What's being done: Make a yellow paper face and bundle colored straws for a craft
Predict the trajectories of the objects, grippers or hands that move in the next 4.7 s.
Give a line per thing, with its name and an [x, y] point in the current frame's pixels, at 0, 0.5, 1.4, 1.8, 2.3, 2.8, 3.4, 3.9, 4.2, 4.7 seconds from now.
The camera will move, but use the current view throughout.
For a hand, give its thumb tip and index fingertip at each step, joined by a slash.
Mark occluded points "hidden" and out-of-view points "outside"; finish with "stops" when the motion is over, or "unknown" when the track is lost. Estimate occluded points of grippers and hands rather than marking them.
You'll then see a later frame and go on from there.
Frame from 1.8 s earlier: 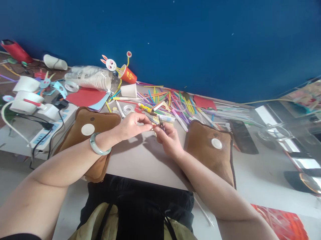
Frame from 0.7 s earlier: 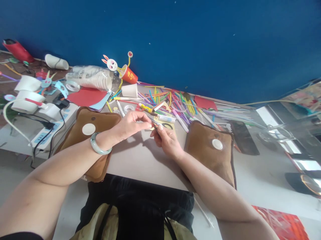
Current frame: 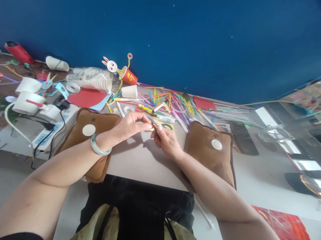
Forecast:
black thread snips: [156, 126] [163, 127] [160, 126] [155, 126] [155, 126] [155, 126] [162, 125] [162, 124] [159, 126] [155, 125]
right hand: [158, 124]/[152, 137] [153, 129]/[156, 133] [154, 128]/[156, 133] [158, 124]/[152, 136] [157, 124]/[153, 137] [156, 124]/[153, 137] [153, 128]/[156, 132] [154, 128]/[158, 131] [152, 131]/[155, 132] [158, 124]/[151, 136]

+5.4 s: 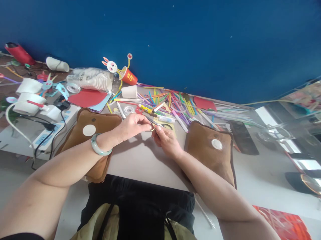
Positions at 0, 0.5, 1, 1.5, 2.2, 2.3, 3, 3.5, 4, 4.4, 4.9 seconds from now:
black thread snips: [154, 125] [146, 137] [143, 141] [142, 143] [139, 146] [139, 146] [145, 146] stops
white marker pen: hidden hidden hidden hidden hidden hidden hidden hidden [161, 106] [171, 109] [157, 119]
small red paper circle: [151, 125] [129, 128] stops
left hand: [152, 127]/[151, 129] [129, 127]/[127, 130] [124, 126]/[124, 128] [124, 123]/[124, 126] [127, 124]/[127, 128] [127, 125]/[127, 128] [131, 118]/[130, 121] [127, 117]/[127, 121] [126, 126]/[126, 126] [135, 126]/[133, 128] [150, 128]/[144, 129]
right hand: [157, 124]/[153, 137] [144, 137]/[149, 143] [141, 143]/[147, 146] [140, 145]/[146, 146] [142, 144]/[148, 145] [141, 145]/[147, 145] [165, 121]/[165, 119] [159, 106]/[156, 107] [160, 106]/[158, 104] [172, 103]/[177, 109] [157, 116]/[158, 119]

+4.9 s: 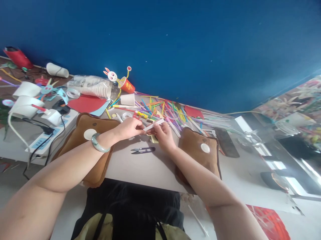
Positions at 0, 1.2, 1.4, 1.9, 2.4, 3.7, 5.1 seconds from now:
white marker pen: [154, 125] [148, 135] [145, 138] [150, 136] [151, 134] [156, 130] [155, 136]
small red paper circle: [126, 133] [126, 133] [126, 133] [132, 133] [139, 134] stops
small red paper circle: hidden [126, 130] [126, 129] [131, 131] [137, 133] [137, 136] hidden
left hand: [147, 133]/[142, 134] [122, 127]/[122, 129] [126, 130]/[121, 129] [139, 135]/[136, 137] [137, 133]/[133, 139] stops
right hand: [154, 122]/[154, 125] [144, 141]/[141, 138] [140, 144]/[137, 141] [144, 141]/[145, 143] [147, 139]/[144, 138] [151, 134]/[150, 134] [148, 134]/[148, 136]

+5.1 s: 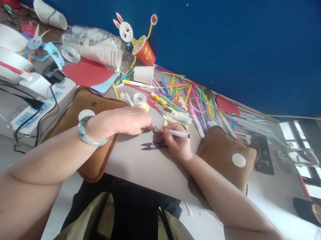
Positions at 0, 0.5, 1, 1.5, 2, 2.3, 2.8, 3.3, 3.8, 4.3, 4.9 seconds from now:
left hand: [146, 127]/[140, 131] [144, 126]/[139, 132] [143, 126]/[139, 131] [142, 126]/[139, 131] [142, 126]/[139, 132] [143, 126]/[139, 131] [145, 125]/[139, 130] [140, 125]/[137, 129] stops

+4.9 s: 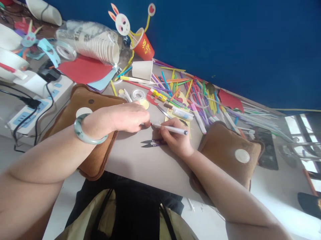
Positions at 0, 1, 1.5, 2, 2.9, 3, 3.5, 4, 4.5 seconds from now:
white marker pen: [170, 129] [170, 129] [170, 129] [170, 129] [170, 129] [170, 128] [171, 128] [178, 129] [167, 130]
left hand: [141, 123]/[137, 127] [141, 123]/[136, 127] [141, 123]/[136, 128] [140, 123]/[136, 127] [139, 123]/[136, 127] [139, 123]/[136, 127] [140, 123]/[137, 128] [141, 117]/[142, 121] [143, 118]/[141, 122]
right hand: [160, 125]/[163, 128] [160, 126]/[163, 129] [161, 125]/[162, 128] [161, 125]/[163, 129] [161, 125]/[163, 128] [161, 125]/[163, 128] [162, 124]/[164, 127] [168, 124]/[169, 125] [159, 127]/[160, 130]

